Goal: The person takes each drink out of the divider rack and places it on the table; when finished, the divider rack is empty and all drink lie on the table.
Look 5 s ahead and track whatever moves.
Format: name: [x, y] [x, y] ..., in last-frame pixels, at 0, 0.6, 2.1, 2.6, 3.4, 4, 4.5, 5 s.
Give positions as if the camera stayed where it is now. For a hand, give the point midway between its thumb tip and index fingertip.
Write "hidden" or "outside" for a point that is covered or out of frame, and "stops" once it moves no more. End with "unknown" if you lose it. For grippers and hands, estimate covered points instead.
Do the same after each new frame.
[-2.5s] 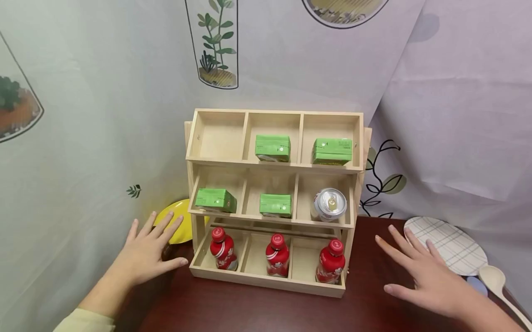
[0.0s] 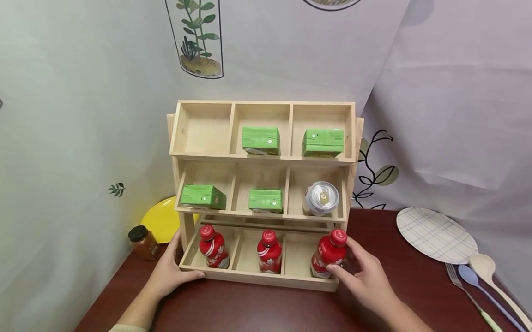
red plastic drink bottle: [329, 254] [355, 239] [372, 235] [368, 229] [366, 212] [364, 201] stops
right hand: [331, 256] [360, 242] [374, 235] [370, 230] [368, 215] [369, 206] stops

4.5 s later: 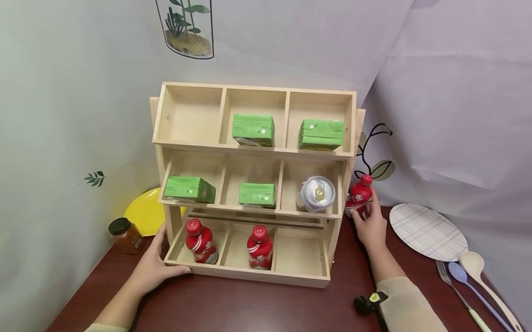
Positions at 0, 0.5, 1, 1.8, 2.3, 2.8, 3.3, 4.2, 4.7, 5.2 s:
right hand: [362, 201] [364, 204] [362, 213] [351, 249] [331, 265] [324, 268] [310, 260] [262, 257] stops

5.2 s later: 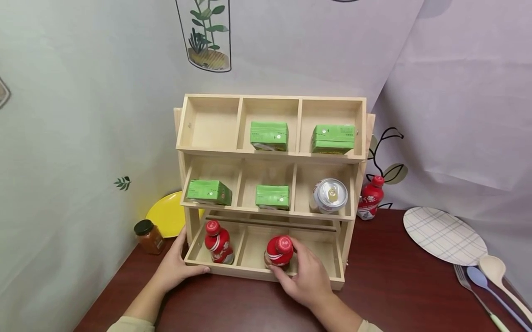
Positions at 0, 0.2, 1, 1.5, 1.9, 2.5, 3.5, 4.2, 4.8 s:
red plastic drink bottle: [279, 252] [282, 252] [296, 247] [314, 239] [329, 233] [358, 223] [413, 194] [410, 203] [398, 216]
right hand: [276, 256] [279, 255] [293, 254] [313, 245] [328, 240] [356, 231] [416, 198] [413, 203] [400, 216]

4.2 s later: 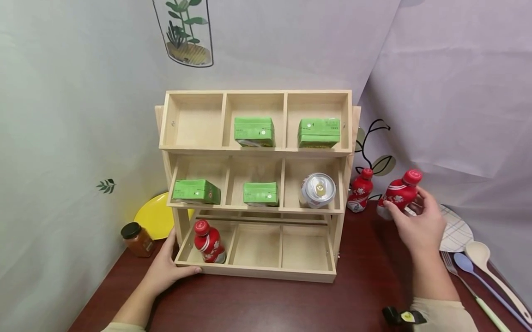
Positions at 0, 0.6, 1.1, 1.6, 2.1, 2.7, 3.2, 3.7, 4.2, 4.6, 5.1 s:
red plastic drink bottle: [398, 195] [388, 207] [387, 206] [387, 202] [385, 195] [383, 193] stops
right hand: [402, 194] [390, 208] [389, 208] [389, 207] [387, 202] [385, 200] [384, 200] [385, 200] [381, 209] [373, 219] [361, 242]

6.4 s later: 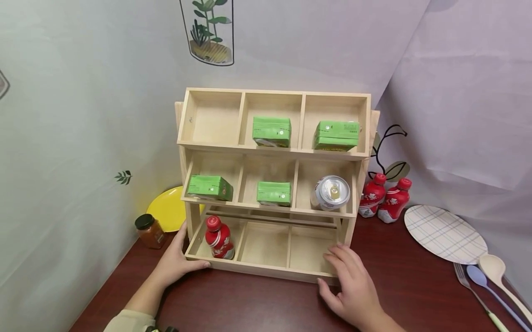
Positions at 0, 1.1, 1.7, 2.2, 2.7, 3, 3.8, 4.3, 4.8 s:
red plastic drink bottle: [219, 238] [219, 238] [219, 238] [219, 238] [219, 238] [219, 238] [218, 235] [217, 246] [216, 250]
right hand: [321, 270] [275, 282] [257, 278] [236, 270] [225, 258] [219, 252] [218, 240] [218, 245] [216, 250]

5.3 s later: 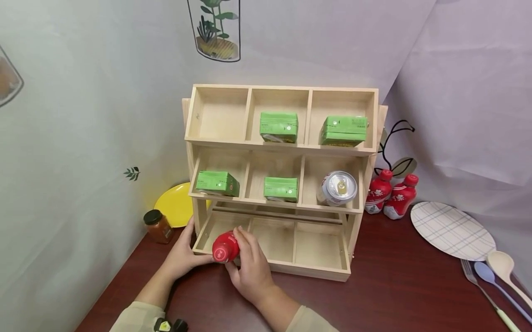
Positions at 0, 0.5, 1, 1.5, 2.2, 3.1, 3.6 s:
red plastic drink bottle: [225, 247] [239, 255] [250, 263] [259, 270] [280, 281] [313, 284] [322, 286]
right hand: [226, 247] [236, 256] [247, 264] [257, 270] [277, 284] [310, 287] [321, 289]

